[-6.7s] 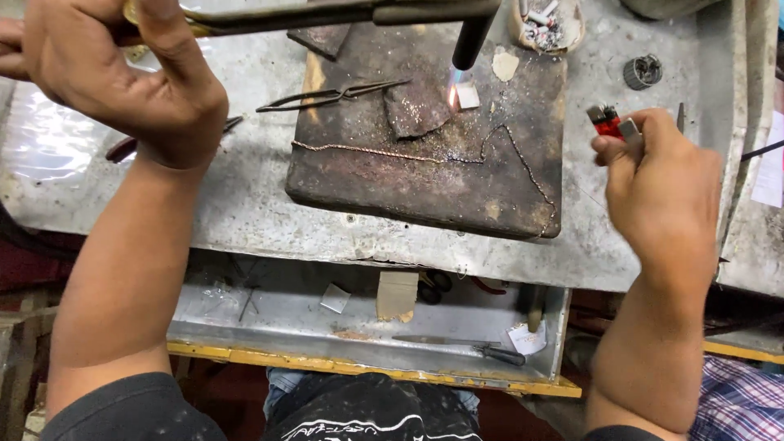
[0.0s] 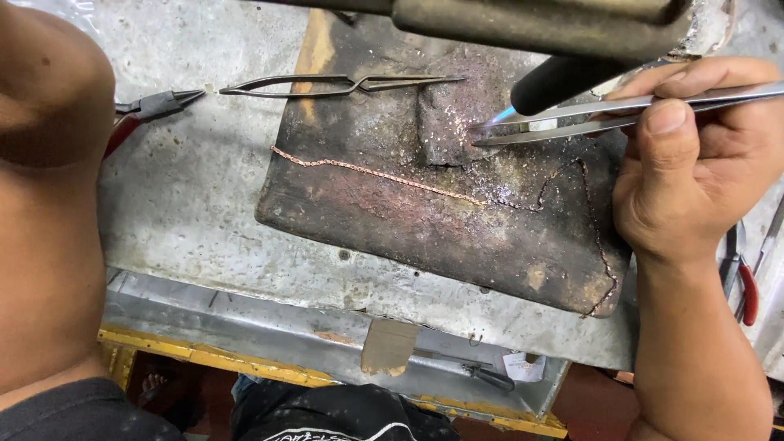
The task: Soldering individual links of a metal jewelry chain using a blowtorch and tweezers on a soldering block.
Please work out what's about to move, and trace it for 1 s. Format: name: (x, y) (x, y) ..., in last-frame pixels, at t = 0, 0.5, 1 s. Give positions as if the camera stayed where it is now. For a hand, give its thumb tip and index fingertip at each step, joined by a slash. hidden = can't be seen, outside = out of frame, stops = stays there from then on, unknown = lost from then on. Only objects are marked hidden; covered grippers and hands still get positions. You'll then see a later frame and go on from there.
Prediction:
straight steel tweezers: (631, 111) (631, 110) (707, 121)
right hand: (667, 105)/(683, 89) (668, 106)/(682, 87) (779, 121)/(762, 107)

